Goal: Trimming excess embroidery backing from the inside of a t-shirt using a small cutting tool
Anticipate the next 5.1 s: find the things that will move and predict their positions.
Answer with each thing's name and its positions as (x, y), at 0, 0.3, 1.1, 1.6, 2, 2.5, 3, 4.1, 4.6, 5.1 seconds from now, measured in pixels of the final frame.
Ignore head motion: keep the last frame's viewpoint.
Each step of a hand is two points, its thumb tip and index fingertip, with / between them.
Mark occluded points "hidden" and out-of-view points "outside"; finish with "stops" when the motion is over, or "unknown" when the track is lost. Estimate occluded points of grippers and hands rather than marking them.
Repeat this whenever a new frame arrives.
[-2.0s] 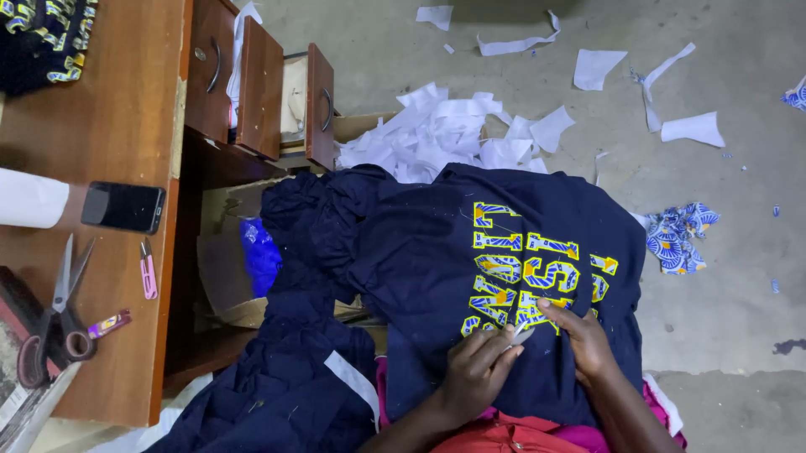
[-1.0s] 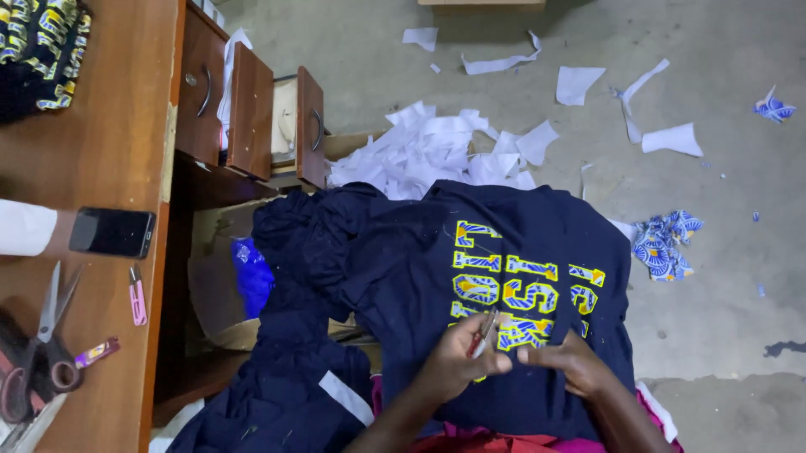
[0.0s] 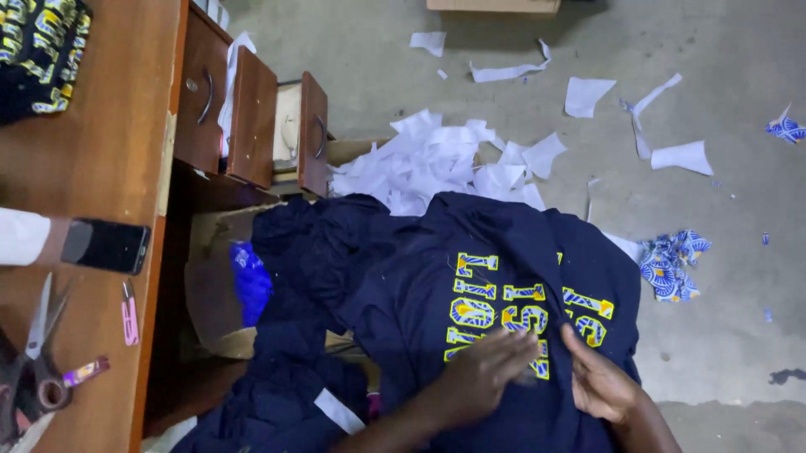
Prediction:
navy t-shirt with yellow patterned lettering: (472, 302) (474, 310) (484, 298) (481, 294) (480, 293) (482, 294) (486, 292) (493, 291) stops
small red-handled thread snips: (524, 372) (522, 433) (504, 316) (499, 311) (499, 309) (517, 301) (526, 296) (545, 299) (544, 306) (525, 290)
left hand: (512, 376)/(537, 350) (505, 430)/(541, 417) (492, 329)/(495, 300) (494, 328)/(492, 298) (495, 323)/(494, 297) (509, 318)/(512, 287) (515, 307)/(525, 279) (534, 314)/(544, 288) (531, 317)/(541, 290) (515, 304)/(522, 277)
right hand: (568, 331)/(520, 347) (523, 316)/(514, 317) (550, 314)/(536, 319) (550, 322)/(540, 311) (547, 311)/(536, 313) (541, 314)/(541, 301) (545, 312)/(541, 306) (575, 286)/(565, 295) (578, 288)/(571, 299) (559, 321)/(556, 295)

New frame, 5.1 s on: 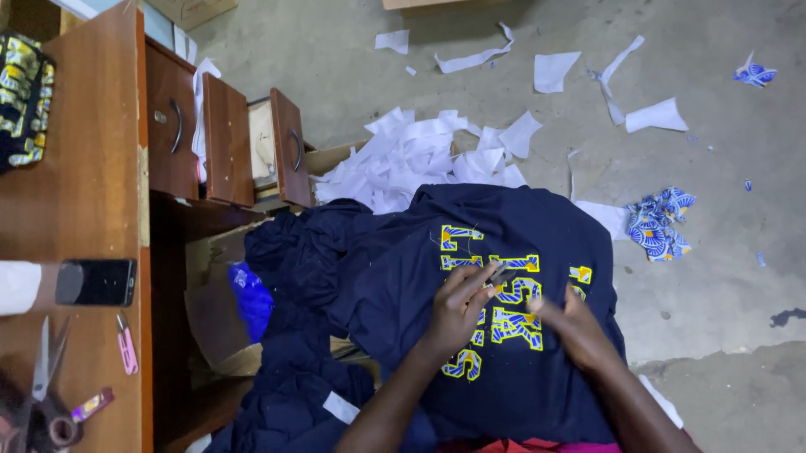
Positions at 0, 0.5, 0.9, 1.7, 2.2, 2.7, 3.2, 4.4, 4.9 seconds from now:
small red-handled thread snips: (499, 277) (501, 317) (505, 317) (516, 332) (515, 332) (516, 332) (520, 330) (526, 330) (507, 311)
left hand: (490, 292)/(494, 264) (489, 327)/(495, 311) (490, 327)/(499, 316) (508, 341)/(513, 326) (501, 342)/(508, 327) (507, 341)/(512, 327) (505, 337)/(515, 327) (510, 328)/(519, 323) (490, 322)/(505, 306)
right hand: (534, 304)/(533, 280) (544, 295)/(527, 291) (544, 295)/(527, 293) (537, 306)/(533, 295) (540, 304)/(534, 300) (536, 304)/(532, 299) (539, 304)/(535, 299) (537, 307)/(524, 296) (541, 300)/(524, 296)

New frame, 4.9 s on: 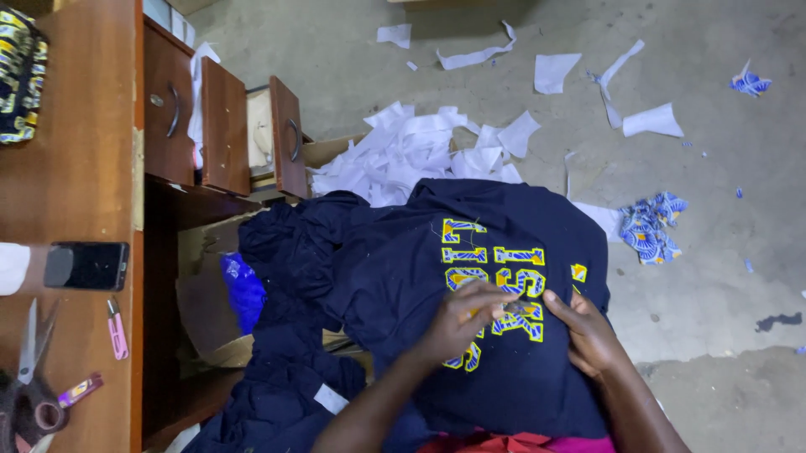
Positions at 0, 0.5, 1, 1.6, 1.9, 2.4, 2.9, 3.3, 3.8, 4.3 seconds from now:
navy t-shirt with yellow patterned lettering: (471, 274) (469, 284) (453, 304) (452, 303) (461, 296) stops
small red-handled thread snips: (516, 305) (529, 390) (433, 294) (439, 324) (432, 330) (443, 334) (450, 334) (428, 331) (449, 341) (451, 342)
left hand: (499, 314)/(514, 299) (514, 390)/(531, 383) (443, 306)/(445, 311) (442, 332)/(447, 320) (430, 351)/(423, 312) (439, 354)/(431, 326) (445, 352)/(440, 326) (426, 347)/(427, 320) (440, 358)/(439, 336) (444, 358)/(439, 333)
right hand: (549, 295)/(532, 290) (517, 273)/(504, 277) (507, 358)/(499, 348) (497, 295)/(505, 290) (537, 306)/(525, 308) (541, 314)/(526, 322) (542, 314)/(527, 318) (545, 317)/(530, 321) (545, 323)/(528, 331) (547, 322)/(533, 330)

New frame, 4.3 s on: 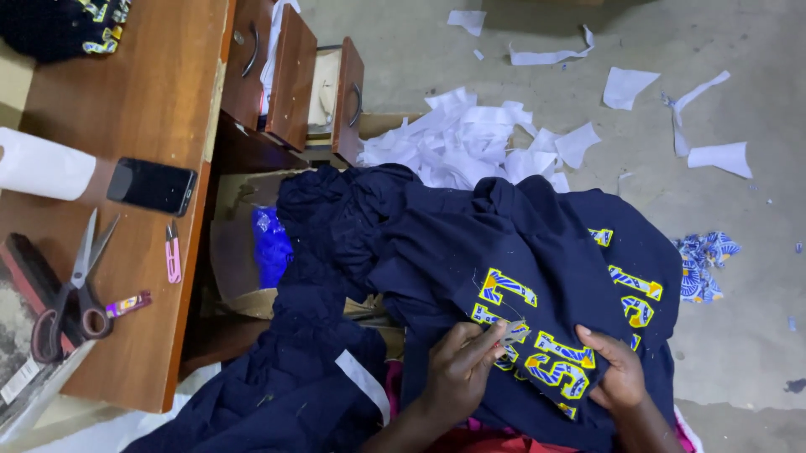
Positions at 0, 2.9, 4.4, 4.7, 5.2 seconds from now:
navy t-shirt with yellow patterned lettering: (502, 297) (501, 300) (479, 299) (490, 304) (512, 317)
small red-handled thread snips: (513, 333) (495, 320) (543, 316) (519, 321) (463, 300)
left hand: (501, 348)/(504, 322) (488, 340)/(485, 312) (551, 318)/(546, 315) (544, 317)/(551, 319) (482, 312)/(489, 304)
right hand: (589, 334)/(572, 339) (601, 432)/(577, 415) unknown

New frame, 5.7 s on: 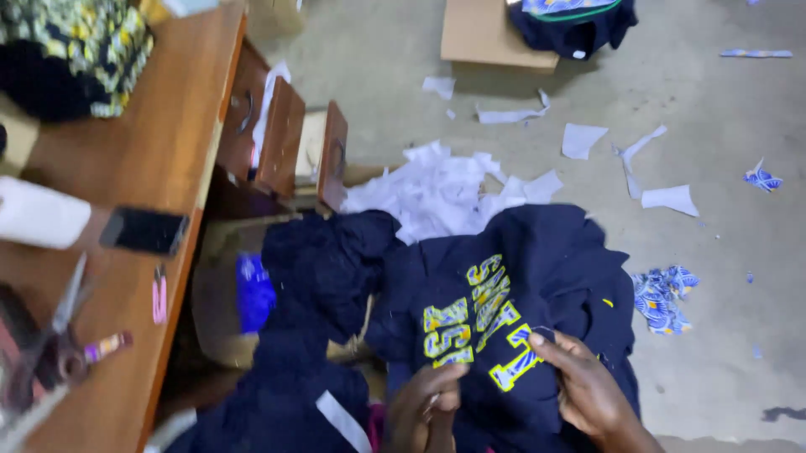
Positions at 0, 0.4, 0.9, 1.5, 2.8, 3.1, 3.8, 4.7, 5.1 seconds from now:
navy t-shirt with yellow patterned lettering: (504, 315) (555, 327) (514, 297) (516, 300) (513, 304) (511, 302) stops
small red-handled thread snips: (431, 403) (434, 363) (506, 363) (505, 367) (500, 365) (497, 360) (531, 378) (528, 375) (536, 372)
left hand: (457, 392)/(465, 369) (458, 353)/(449, 313) (503, 382)/(502, 350) (499, 383)/(495, 357) (488, 378)/(499, 348) (483, 371)/(494, 348) (523, 391)/(527, 364) (515, 385)/(524, 363) (527, 387)/(529, 356)
right hand: (536, 339)/(510, 342) (670, 374)/(659, 363) (576, 354)/(553, 349) (577, 351)/(552, 348) (574, 350)/(544, 351) (573, 352)/(543, 351) (576, 356)/(550, 355) (574, 357)/(549, 352) (576, 361)/(550, 343)

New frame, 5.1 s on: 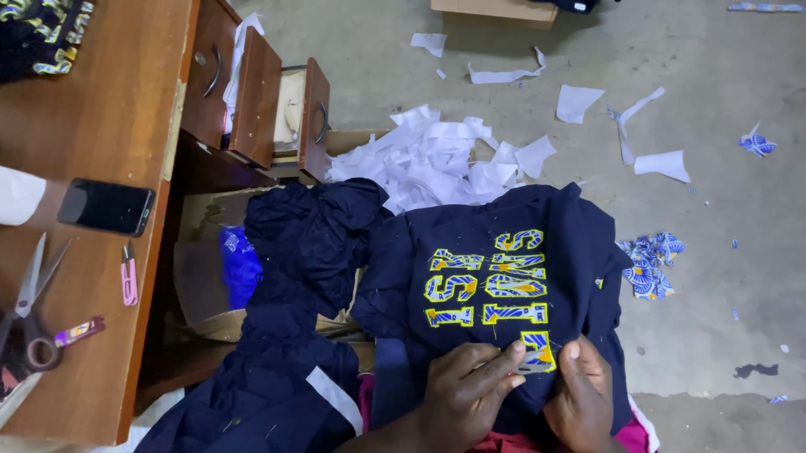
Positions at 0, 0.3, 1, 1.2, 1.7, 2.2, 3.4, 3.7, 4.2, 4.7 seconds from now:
small red-handled thread snips: (529, 362) (531, 364) (529, 360) (532, 371) (524, 369) (531, 366) (530, 365) (531, 363) (492, 359) (506, 359)
left hand: (520, 377)/(522, 347) (514, 377)/(528, 352) (501, 368)/(529, 351) (513, 380)/(529, 358) (516, 383)/(520, 354) (519, 383)/(523, 357) (521, 382)/(523, 356) (521, 382)/(526, 358) (501, 370)/(495, 336) (509, 372)/(504, 341)
right hand: (569, 348)/(543, 330) (561, 352)/(532, 343) (565, 353)/(535, 337) (567, 355)/(561, 344) (575, 338)/(538, 352) (574, 348)/(545, 371) (569, 348)/(543, 364) (567, 348)/(545, 372) (536, 362)/(523, 348) (543, 356)/(557, 376)

